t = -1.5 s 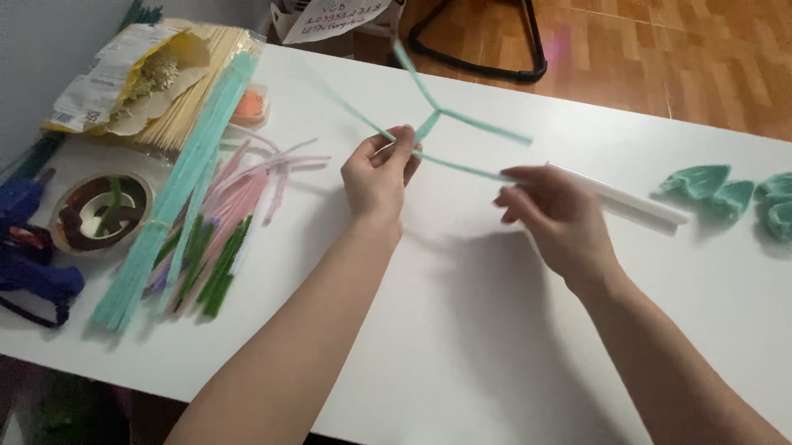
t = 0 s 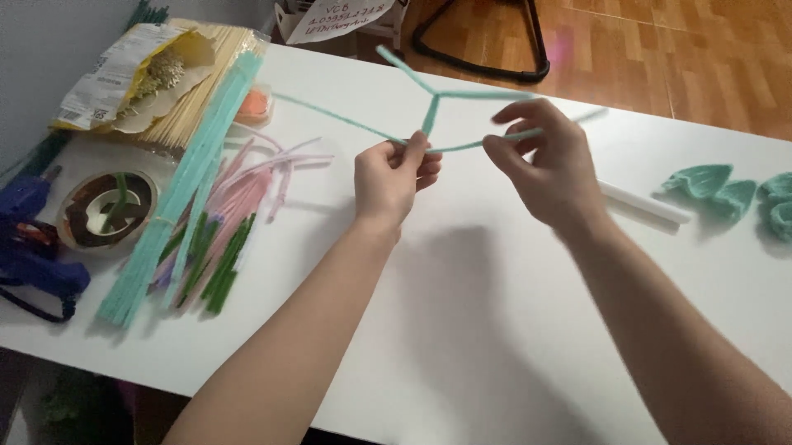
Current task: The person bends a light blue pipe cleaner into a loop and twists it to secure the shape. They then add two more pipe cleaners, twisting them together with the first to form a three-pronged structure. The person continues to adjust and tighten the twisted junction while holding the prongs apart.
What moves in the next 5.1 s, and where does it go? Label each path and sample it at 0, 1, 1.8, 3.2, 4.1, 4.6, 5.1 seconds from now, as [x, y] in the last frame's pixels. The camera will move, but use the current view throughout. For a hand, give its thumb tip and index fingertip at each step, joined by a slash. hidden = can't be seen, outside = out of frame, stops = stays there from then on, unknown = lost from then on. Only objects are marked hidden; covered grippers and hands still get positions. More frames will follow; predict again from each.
light blue twisted pipe cleaner structure: [429, 120] [443, 113] [468, 138] [458, 147] [456, 154] [455, 148] [455, 160]
left hand: [420, 136]/[429, 151] [437, 136]/[443, 145] [457, 155]/[457, 170] [395, 133]/[387, 143] [463, 165]/[456, 176] [468, 146]/[452, 170] [472, 151]/[439, 175]
right hand: [487, 141]/[499, 122] [494, 140]/[492, 142] [512, 122]/[513, 124] [493, 126]/[491, 125] [484, 123]/[480, 127] [472, 109]/[477, 123] [466, 117]/[474, 133]

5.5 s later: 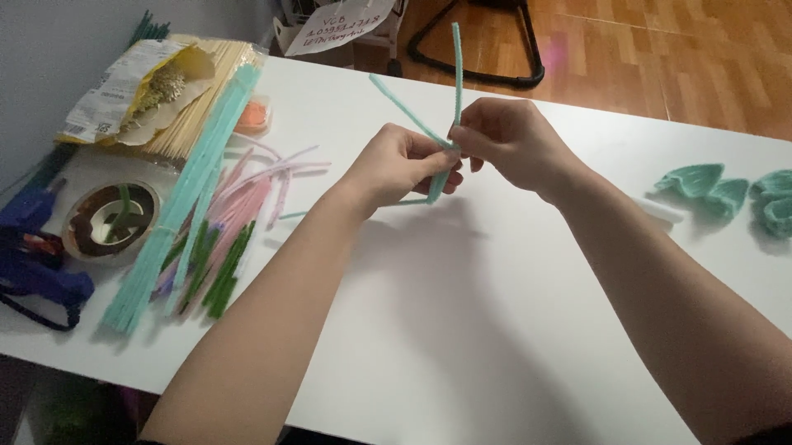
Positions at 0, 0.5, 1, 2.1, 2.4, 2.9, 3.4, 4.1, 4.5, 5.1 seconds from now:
light blue twisted pipe cleaner structure: [443, 173] [442, 170] [438, 151] [438, 159] [438, 164] [437, 173] [432, 151] [429, 138] [434, 149] [423, 141]
left hand: [469, 158]/[464, 164] [469, 152]/[462, 155] [440, 117]/[445, 146] [449, 139]/[448, 150] [451, 139]/[451, 151] [451, 151]/[455, 162] [455, 122]/[450, 131] [441, 103]/[441, 112] [447, 121]/[444, 123] [436, 111]/[437, 121]
right hand: [453, 135]/[454, 141] [448, 136]/[451, 142] [457, 112]/[462, 124] [450, 119]/[463, 130] [484, 76]/[488, 68] [488, 118]/[492, 65] [443, 143]/[442, 144] [444, 142]/[439, 165] [454, 156]/[447, 168] [452, 122]/[453, 126]

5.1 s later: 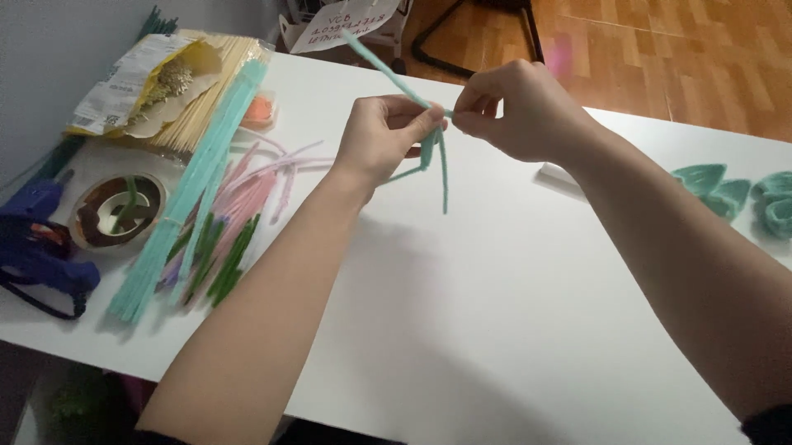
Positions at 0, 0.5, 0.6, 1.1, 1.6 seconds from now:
light blue twisted pipe cleaner structure: [431, 138] [439, 147] [440, 146] [462, 125] [456, 123]
left hand: [444, 108]/[445, 118] [446, 110]/[454, 134] [438, 101]/[423, 148] [435, 184]/[434, 219] [462, 133]/[457, 151]
right hand: [459, 120]/[460, 124] [444, 125]/[451, 130] [448, 121]/[452, 127] [479, 99]/[471, 114] [472, 99]/[469, 104]

